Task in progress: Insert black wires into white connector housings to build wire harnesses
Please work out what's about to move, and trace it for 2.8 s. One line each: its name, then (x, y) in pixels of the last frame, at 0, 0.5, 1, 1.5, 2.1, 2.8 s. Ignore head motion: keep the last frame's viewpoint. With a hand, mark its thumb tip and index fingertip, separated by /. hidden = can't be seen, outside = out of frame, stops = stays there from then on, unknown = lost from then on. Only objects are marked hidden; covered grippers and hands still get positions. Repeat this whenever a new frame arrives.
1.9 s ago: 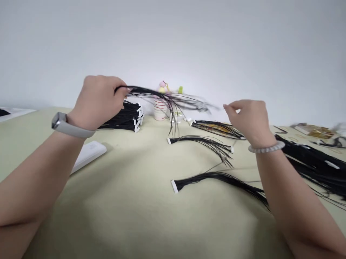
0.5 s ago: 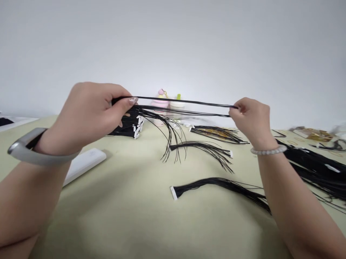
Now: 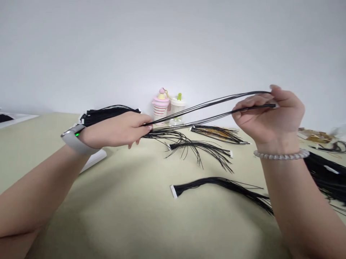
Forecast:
black wire harness with white connectors and loose wires: (187, 119) (187, 116) (178, 109) (165, 107) (172, 111) (173, 115)
left hand: (152, 130)/(146, 137) (157, 136)/(149, 138) (141, 104)/(138, 115) (130, 107)/(128, 106) (148, 118)/(147, 118) (145, 120)/(143, 118)
right hand: (269, 91)/(277, 101) (270, 82)/(249, 92) (251, 86)/(235, 96) (237, 92)/(217, 104) (249, 90)/(236, 93) (245, 93)/(219, 103)

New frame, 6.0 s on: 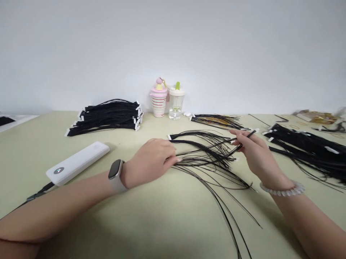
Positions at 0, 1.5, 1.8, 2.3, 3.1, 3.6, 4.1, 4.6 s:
black wire harness with white connectors and loose wires: (208, 165) (208, 195) (201, 204) (195, 191) (193, 194) (195, 209) (196, 214) (197, 214)
left hand: (180, 160)/(173, 163) (173, 163)/(170, 173) (169, 165)/(172, 182) (166, 161)/(167, 175) (163, 158)/(172, 161) (163, 168)/(170, 176) (164, 168)/(170, 176) (164, 166)/(171, 172)
right hand: (236, 134)/(230, 134) (204, 166)/(198, 153) (179, 177)/(164, 174) (202, 157)/(204, 155) (196, 184)/(194, 192) (176, 191)/(187, 201) (177, 193)/(190, 204) (177, 188)/(179, 196)

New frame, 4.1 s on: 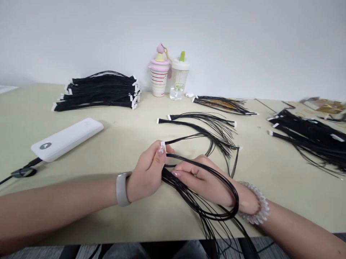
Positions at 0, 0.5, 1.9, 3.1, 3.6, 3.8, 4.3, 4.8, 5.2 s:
black wire harness with white connectors and loose wires: (197, 194) (198, 195) (197, 187) (199, 196) (194, 190) (192, 190) (195, 196) (195, 186) (196, 187)
left hand: (164, 147)/(170, 156) (164, 145)/(171, 152) (168, 141)/(169, 157) (174, 149)/(173, 166) (168, 142)/(168, 158) (167, 140)/(168, 154) (170, 145)/(169, 159) stops
right hand: (177, 173)/(191, 184) (178, 169)/(178, 176) (219, 128)/(214, 122) (189, 153)/(185, 154) (193, 162)/(213, 157) (191, 176)/(207, 182) (177, 169)/(182, 181) (216, 143)/(214, 147) (239, 114)/(242, 96)

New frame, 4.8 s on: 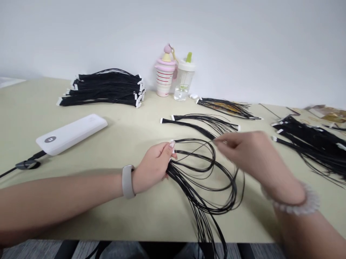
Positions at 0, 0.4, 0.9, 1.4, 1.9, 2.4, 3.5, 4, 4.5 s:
black wire harness with white connectors and loose wires: (197, 187) (198, 188) (197, 190) (197, 192) (197, 192) (198, 193) (197, 202) (198, 190) (196, 193)
left hand: (176, 142)/(173, 159) (174, 144)/(173, 161) (173, 145)/(171, 160) (174, 146)/(171, 161) (174, 145)/(171, 161) (176, 146)/(173, 163) (180, 155)/(175, 171) (171, 141)/(170, 157) (174, 141)/(172, 156)
right hand: (220, 145)/(217, 149) (245, 117)/(249, 99) (199, 148)/(199, 153) (197, 149)/(202, 159) (196, 149)/(202, 161) (195, 147)/(199, 160) (189, 156)/(188, 160) (201, 161)/(225, 161) (183, 171)/(188, 182)

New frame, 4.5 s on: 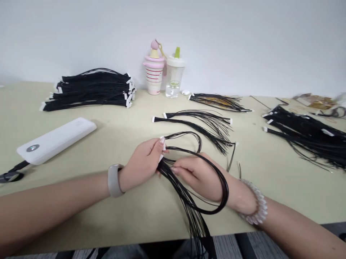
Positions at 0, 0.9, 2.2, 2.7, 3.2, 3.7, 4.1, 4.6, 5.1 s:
black wire harness with white connectors and loose wires: (190, 191) (192, 196) (190, 192) (191, 197) (192, 200) (189, 184) (191, 195) (191, 194) (191, 185)
left hand: (165, 140)/(165, 155) (165, 144)/(165, 159) (164, 143)/(163, 159) (167, 145)/(163, 162) (170, 149)/(166, 166) (158, 138)/(160, 154) (161, 140)/(163, 154) (163, 142)/(164, 157) (163, 141)/(163, 158)

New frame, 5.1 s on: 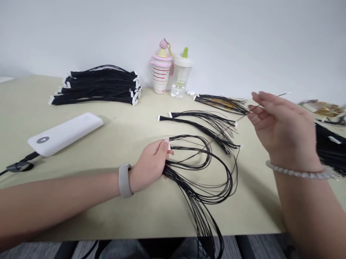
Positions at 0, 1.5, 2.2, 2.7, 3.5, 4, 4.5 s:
black wire harness with white connectors and loose wires: (196, 183) (195, 192) (195, 194) (195, 195) (195, 199) (194, 192) (192, 187)
left hand: (170, 139)/(169, 156) (174, 145)/(172, 160) (174, 146)/(172, 161) (175, 147)/(173, 163) (177, 152)/(173, 167) (172, 144)/(169, 161) (166, 137)/(164, 157)
right hand: (257, 106)/(254, 96) (193, 148)/(194, 154) (190, 149)/(194, 159) (191, 146)/(191, 150) (186, 154)/(187, 161) (188, 160)/(197, 144) (197, 181)/(222, 187)

